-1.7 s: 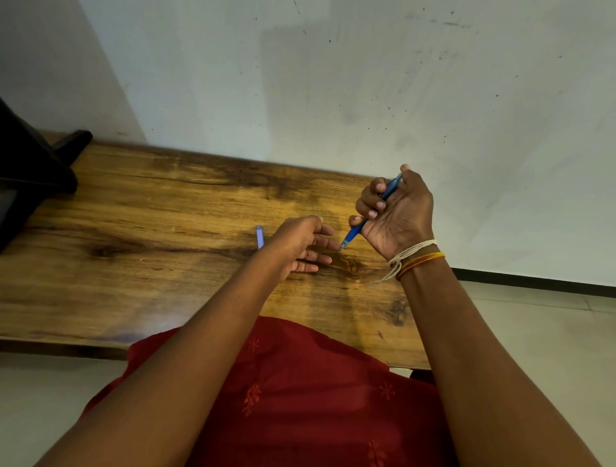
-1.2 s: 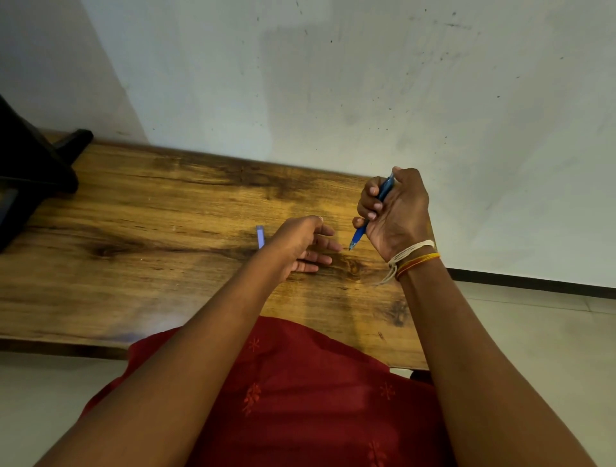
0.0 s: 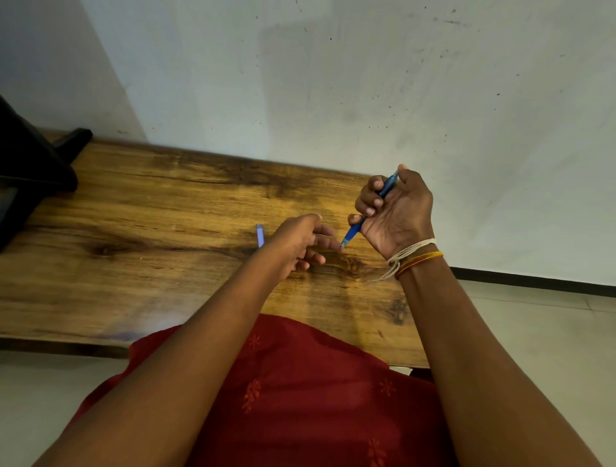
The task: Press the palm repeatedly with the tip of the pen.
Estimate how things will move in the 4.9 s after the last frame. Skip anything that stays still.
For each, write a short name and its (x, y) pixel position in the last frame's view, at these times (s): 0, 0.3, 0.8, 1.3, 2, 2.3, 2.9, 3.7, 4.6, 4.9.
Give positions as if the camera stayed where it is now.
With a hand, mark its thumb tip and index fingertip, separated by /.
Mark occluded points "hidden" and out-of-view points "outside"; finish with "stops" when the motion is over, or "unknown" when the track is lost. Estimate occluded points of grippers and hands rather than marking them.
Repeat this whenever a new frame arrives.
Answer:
blue pen (mechanical pencil): (371, 209) (372, 211) (368, 211) (369, 210) (378, 214) (388, 215) (387, 217) (386, 217) (384, 216) (377, 215)
left hand: (317, 218)/(333, 234) (317, 218)/(334, 234) (325, 207)/(339, 235) (326, 201)/(342, 234) (327, 201)/(345, 234) (323, 200)/(345, 233) (321, 202)/(344, 234) (324, 205)/(343, 235) (327, 205)/(345, 235) (326, 201)/(345, 226)
right hand: (398, 168)/(379, 189) (400, 172)/(383, 190) (393, 169)/(374, 193) (392, 170)/(375, 194) (404, 170)/(391, 202) (424, 183)/(410, 205) (421, 180)/(406, 206) (419, 179)/(407, 204) (414, 176)/(401, 203) (392, 168)/(381, 194)

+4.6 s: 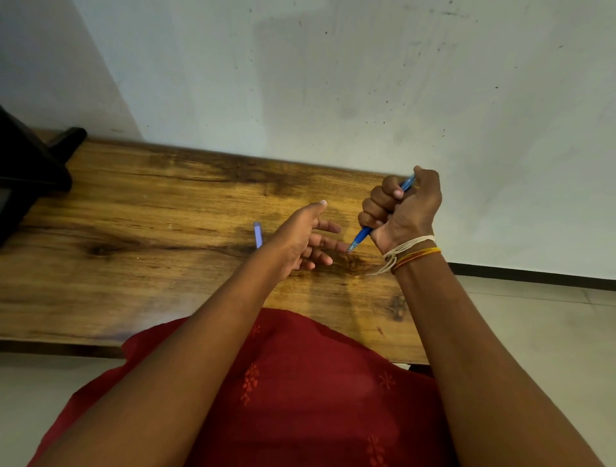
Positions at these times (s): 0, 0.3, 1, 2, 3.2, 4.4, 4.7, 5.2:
left hand: (324, 202)/(343, 231) (323, 197)/(342, 223) (347, 231)/(325, 203) (336, 224)/(343, 227) (333, 217)/(344, 230) (331, 219)/(344, 235) stops
right hand: (412, 171)/(399, 198) (390, 163)/(378, 189) (369, 174)/(370, 188) (399, 167)/(391, 197) (396, 169)/(391, 198) (413, 180)/(405, 202) (411, 180)/(403, 201) (409, 178)/(400, 200)

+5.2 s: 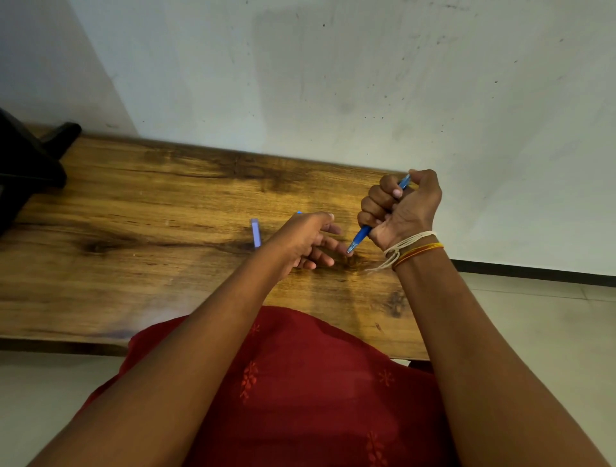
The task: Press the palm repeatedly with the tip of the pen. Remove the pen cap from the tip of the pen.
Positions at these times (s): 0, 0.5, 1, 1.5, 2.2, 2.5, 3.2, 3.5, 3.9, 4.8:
blue pen (mechanical pencil): (379, 213) (381, 211) (383, 211) (384, 213) (381, 213) (380, 213) (382, 212) (382, 212) (380, 211) (333, 207)
left hand: (330, 216)/(344, 233) (331, 214)/(343, 232) (330, 215)/(343, 231) (329, 216)/(342, 232) (329, 215)/(342, 232) (329, 215)/(342, 232) (329, 215)/(342, 232) (329, 215)/(342, 233) (344, 218)/(348, 218) (346, 204)/(339, 175)
right hand: (408, 174)/(399, 196) (408, 173)/(399, 197) (412, 175)/(403, 197) (414, 177)/(404, 199) (410, 174)/(401, 197) (410, 172)/(399, 196) (412, 174)/(400, 197) (411, 171)/(399, 197) (407, 166)/(394, 195) (332, 181)/(323, 182)

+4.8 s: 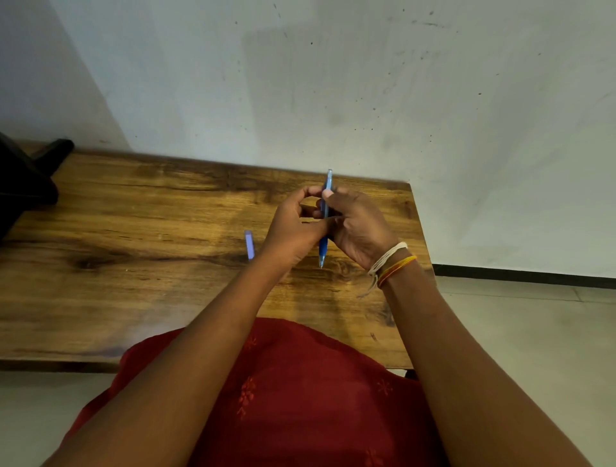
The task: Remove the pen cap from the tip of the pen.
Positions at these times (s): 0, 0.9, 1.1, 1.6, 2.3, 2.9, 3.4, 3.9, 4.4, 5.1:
blue pen (mechanical pencil): (325, 219) (270, 212) (262, 216) (251, 208) stops
left hand: (338, 215)/(330, 187) (237, 164)/(260, 206) (232, 168)/(247, 206) (221, 157)/(240, 200) (222, 161)/(240, 200) (220, 156)/(238, 198) (211, 163)/(233, 199) (212, 161)/(232, 197) (211, 161)/(234, 199) (216, 161)/(238, 200)
right hand: (324, 193)/(314, 194) (347, 201)/(334, 202) (344, 205)/(330, 207) (338, 208)/(325, 211) (335, 212)/(321, 213) (331, 212)/(318, 217) (330, 213)/(316, 217) (325, 213)/(313, 219) (327, 214)/(315, 220) (329, 217)/(316, 223)

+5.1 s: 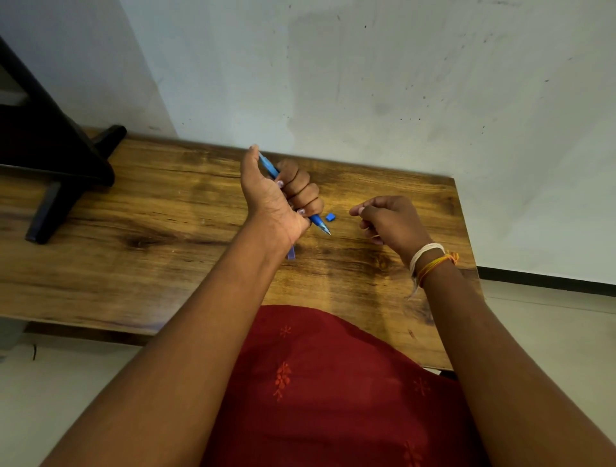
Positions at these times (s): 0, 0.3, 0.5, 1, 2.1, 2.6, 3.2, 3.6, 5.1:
blue pen (mechanical pencil): (294, 194) (292, 192) (289, 192) (288, 192) (286, 193) (281, 192) (281, 194) (282, 192) (346, 203)
translucent purple tube case: (292, 251) (292, 251) (292, 251) (292, 251) (292, 251) (292, 251) (292, 251) (292, 251) (287, 235)
left hand: (258, 147)/(278, 186) (255, 147)/(276, 185) (252, 148)/(273, 185) (250, 149)/(271, 186) (247, 151)/(268, 185) (240, 153)/(264, 187) (241, 154)/(266, 187) (241, 153)/(267, 186) (302, 222)/(284, 228)
right hand: (363, 208)/(350, 214) (362, 208)/(349, 213) (362, 208)/(350, 214) (361, 208)/(349, 215) (360, 211)/(347, 217) (339, 218)/(321, 238) (341, 212)/(319, 235) (340, 212)/(318, 235) (336, 215)/(333, 201)

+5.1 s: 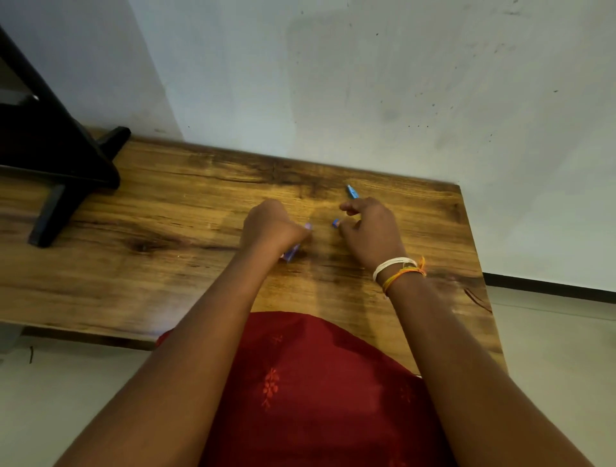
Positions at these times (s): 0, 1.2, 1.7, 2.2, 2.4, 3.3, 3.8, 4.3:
blue pen (mechanical pencil): (364, 211) (364, 211) (364, 211) (364, 211) (364, 211) (364, 211) (354, 213) (346, 225)
translucent purple tube case: (296, 243) (289, 203) (293, 203) (299, 201) (299, 200) (307, 216) (305, 219) (314, 226)
small blue cap: (336, 223) hidden (322, 208) (323, 204) (323, 205) (331, 216) (324, 214) (317, 210)
left hand: (310, 228)/(291, 234) (292, 195)/(288, 202) (290, 192)/(277, 195) (290, 190)/(274, 191) (292, 190)/(274, 189) (299, 209)/(286, 210) (297, 218)/(286, 218) (323, 224)/(309, 236)
right hand: (344, 221)/(341, 207) (324, 224)/(329, 220) (322, 207)/(322, 204) (322, 203)/(324, 201) (322, 201)/(325, 199) (334, 215)/(334, 211) (361, 222)/(364, 219) (347, 232)/(352, 233)

